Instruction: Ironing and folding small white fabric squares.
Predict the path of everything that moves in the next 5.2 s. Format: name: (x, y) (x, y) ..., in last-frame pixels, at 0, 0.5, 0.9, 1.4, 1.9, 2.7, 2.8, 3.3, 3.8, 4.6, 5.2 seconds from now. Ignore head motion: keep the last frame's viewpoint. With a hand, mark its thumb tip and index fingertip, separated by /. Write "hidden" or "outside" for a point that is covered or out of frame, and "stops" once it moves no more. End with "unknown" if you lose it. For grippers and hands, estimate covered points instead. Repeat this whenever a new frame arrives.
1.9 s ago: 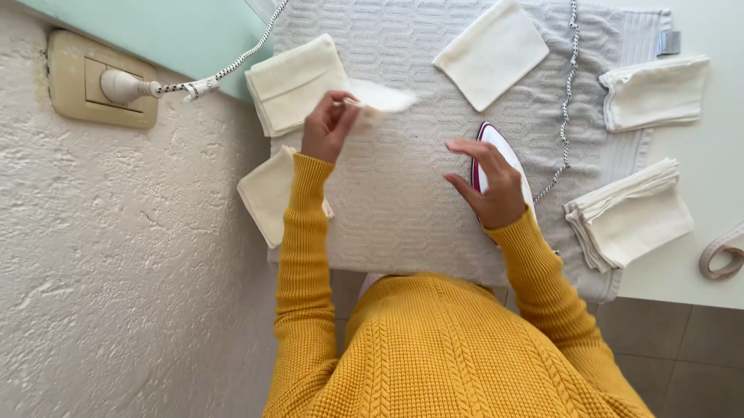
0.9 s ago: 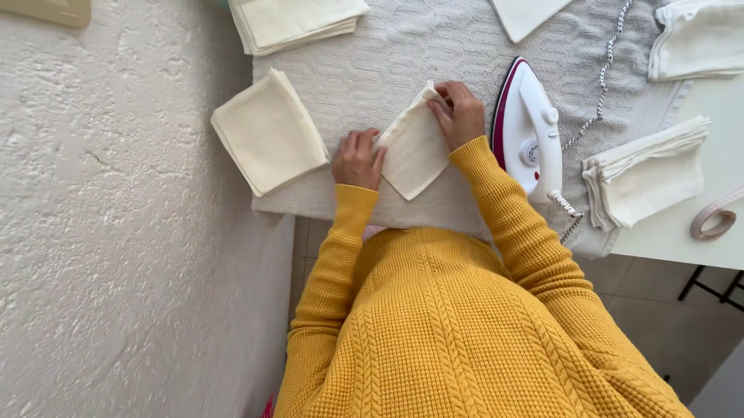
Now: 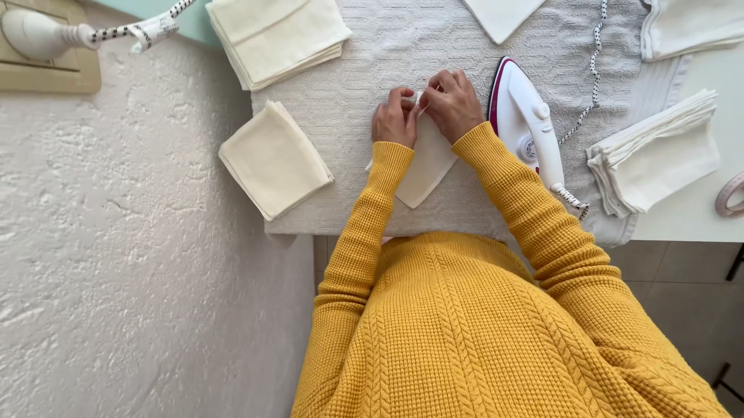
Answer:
white and magenta iron: (525, 125) (525, 125) (525, 125) (525, 125) (509, 128) (436, 129) (421, 130) (407, 146) (411, 165) (408, 173) (407, 170)
small white fabric square: (421, 156) (429, 153) (426, 153) (420, 148) (423, 147) (403, 156) stops
left hand: (418, 107)/(410, 96) (415, 115)/(410, 104) (417, 130)/(422, 108) (421, 137)/(426, 116) (422, 138)/(426, 116) (384, 150)/(373, 156) (382, 153)/(372, 159) (379, 161)/(373, 161) (374, 181)/(367, 185) (367, 187)/(365, 181) (367, 187)/(365, 181)
right hand: (425, 103)/(430, 102) (422, 100)/(429, 90) (425, 101)/(427, 80) (440, 89)/(439, 87) (505, 137)/(515, 134) (428, 142)/(448, 120) (413, 141)/(439, 130) (400, 160)/(424, 141) (405, 180)/(431, 168) (402, 188)/(426, 171) (400, 184)/(423, 167)

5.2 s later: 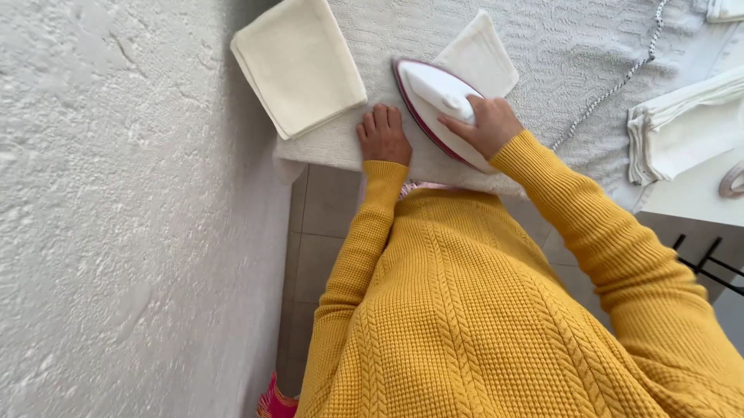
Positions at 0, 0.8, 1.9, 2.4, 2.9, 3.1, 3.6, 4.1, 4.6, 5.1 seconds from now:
white and magenta iron: (445, 109) (448, 109) (467, 83) (469, 79) (445, 81) (437, 90) (454, 98) (472, 83) (485, 83) (490, 60)
left hand: (394, 122)/(394, 113) (393, 117)/(392, 109) (393, 121)/(407, 100) (396, 120)/(408, 103) (394, 121)/(398, 102) (394, 119)/(397, 116) (396, 114)/(396, 113) (391, 126)/(406, 97) stops
right hand: (438, 121)/(464, 108) (442, 120)/(471, 107) (463, 90)/(488, 81) (463, 86)/(494, 77) (441, 90)/(468, 90) (431, 99)/(462, 95) (450, 108)/(478, 100) (467, 87)/(491, 80) (483, 85)/(505, 84) (486, 57)/(504, 76)

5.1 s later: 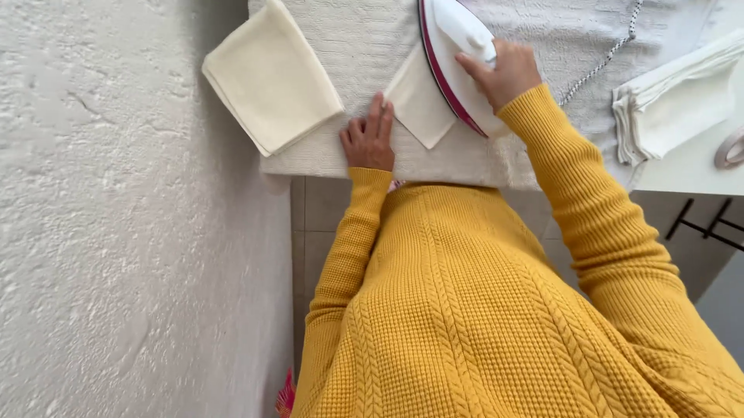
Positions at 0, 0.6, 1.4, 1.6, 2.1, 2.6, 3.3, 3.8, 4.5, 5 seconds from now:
white and magenta iron: (463, 58) (468, 45) (479, 43) (481, 42) (505, 63) (578, 96) (556, 75) (469, 81) (450, 88) (446, 72)
small white fabric square: (428, 91) (428, 91) (428, 91) (428, 91) (445, 70) (463, 64) (477, 43) (461, 46) stops
left hand: (371, 128)/(386, 103) (435, 86)/(416, 45) (436, 81)/(418, 41) (437, 83)/(419, 41) (436, 86)/(415, 45) (464, 30)/(447, 14) (425, 105)/(450, 95) (398, 100)/(412, 80) (406, 113)/(396, 78) (408, 113)/(398, 78)
right hand: (458, 56)/(479, 71) (465, 38)/(486, 55) (473, 27)/(492, 47) (474, 28)/(489, 50) (504, 57)/(520, 73) (575, 98)/(580, 118) (549, 88)/(568, 85) (464, 90)/(489, 89) (446, 92)/(466, 83) (441, 71)/(465, 65)

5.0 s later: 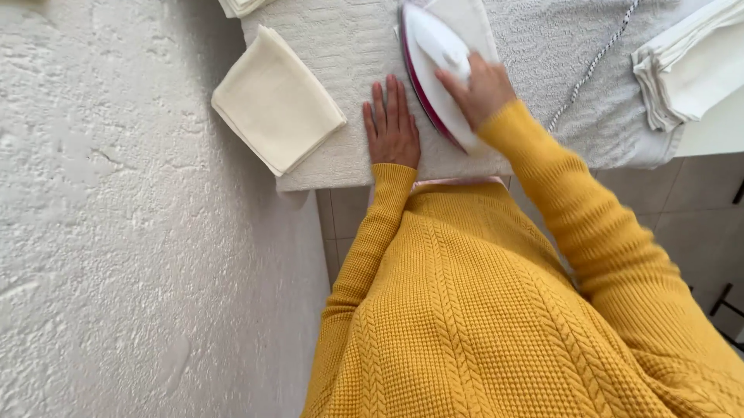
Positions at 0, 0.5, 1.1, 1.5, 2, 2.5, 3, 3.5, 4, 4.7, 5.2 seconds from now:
white and magenta iron: (443, 72) (428, 55) (450, 88) (451, 87) (452, 82) (439, 49) (458, 67) (461, 43) (478, 43) (476, 43) (501, 68)
left hand: (412, 116)/(397, 83) (407, 112)/(395, 80) (411, 111)/(397, 79) (411, 112)/(397, 78) (413, 112)/(400, 78) (410, 112)/(398, 80) (413, 57)/(403, 19) (408, 61)/(404, 20) (412, 55)/(404, 16) (442, 35)/outside (444, 30)/outside
right hand: (438, 72)/(463, 61) (426, 51)/(452, 54) (449, 87)/(470, 82) (451, 85)/(474, 79) (452, 77)/(480, 69) (441, 42)/(469, 43) (459, 62)/(481, 57) (465, 29)/(488, 30) (482, 27)/(502, 30) (485, 27)/(501, 41) (510, 52)/(527, 64)

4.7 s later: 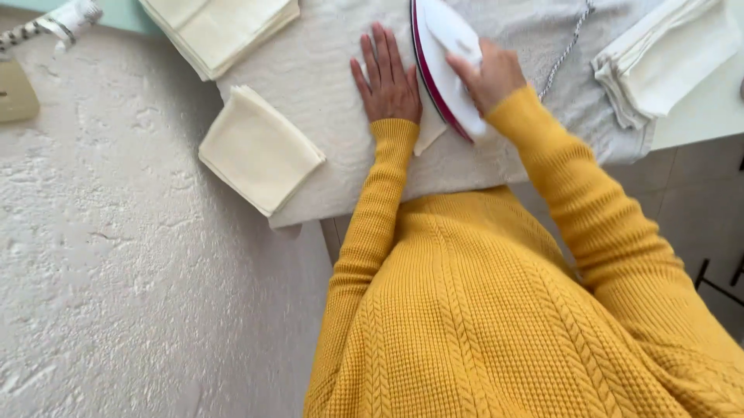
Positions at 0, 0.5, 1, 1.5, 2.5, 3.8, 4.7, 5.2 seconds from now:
white and magenta iron: (449, 60) (477, 81) (535, 63) (541, 68) (541, 68) (541, 68) (547, 64) (566, 61)
small white fabric square: (421, 88) (418, 78) (425, 82) (442, 47) outside outside stops
small white fabric square: (219, 23) (219, 23) (219, 23) (219, 23) (219, 23) (219, 23) outside outside
left hand: (412, 64)/(384, 31) (413, 60)/(386, 27) (412, 50)/(388, 29) (403, 36)/(407, 29) outside outside outside outside
right hand: (449, 56)/(468, 64) (476, 75)/(495, 83) (542, 44)/(598, 6) (453, 63)/(459, 48) outside outside (569, 67)/(594, 38) (584, 61)/(610, 32)

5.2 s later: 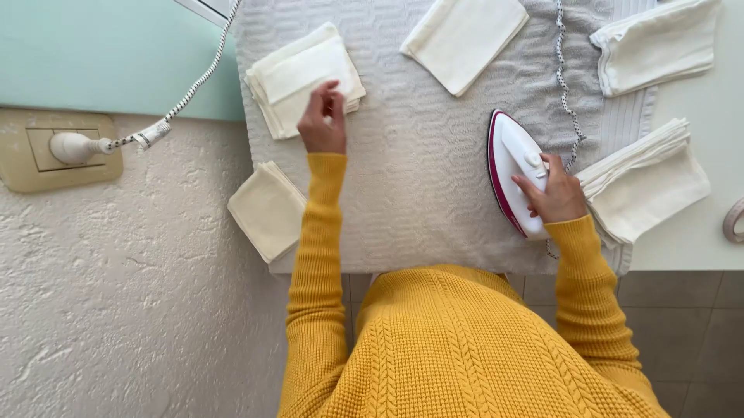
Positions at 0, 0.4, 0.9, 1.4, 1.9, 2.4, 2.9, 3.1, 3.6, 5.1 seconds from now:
white and magenta iron: (521, 172) (524, 176) (440, 178) (443, 186) (444, 187) (454, 183) (492, 166) (499, 170) stops
small white fabric square: (305, 74) (412, 166) (412, 175) (410, 168) (411, 165) (413, 159) (419, 162) (423, 165) (435, 185) (410, 211)
left hand: (339, 94)/(335, 84) (399, 172)/(391, 162) (387, 169)/(370, 159) (392, 148)/(384, 144) (394, 141)/(386, 139) (396, 133)/(388, 131) (401, 152)/(395, 149) (407, 169)/(400, 165) (398, 200)/(390, 197) (395, 190)/(383, 189)
right hand: (515, 179)/(540, 159) (520, 182)/(539, 184) (430, 181)/(450, 175) (437, 191)/(459, 188) (440, 190)/(461, 189) (449, 189)/(472, 184) (487, 163)/(517, 149) (421, 174)/(422, 133) (431, 210)/(427, 200) (405, 218)/(397, 197)

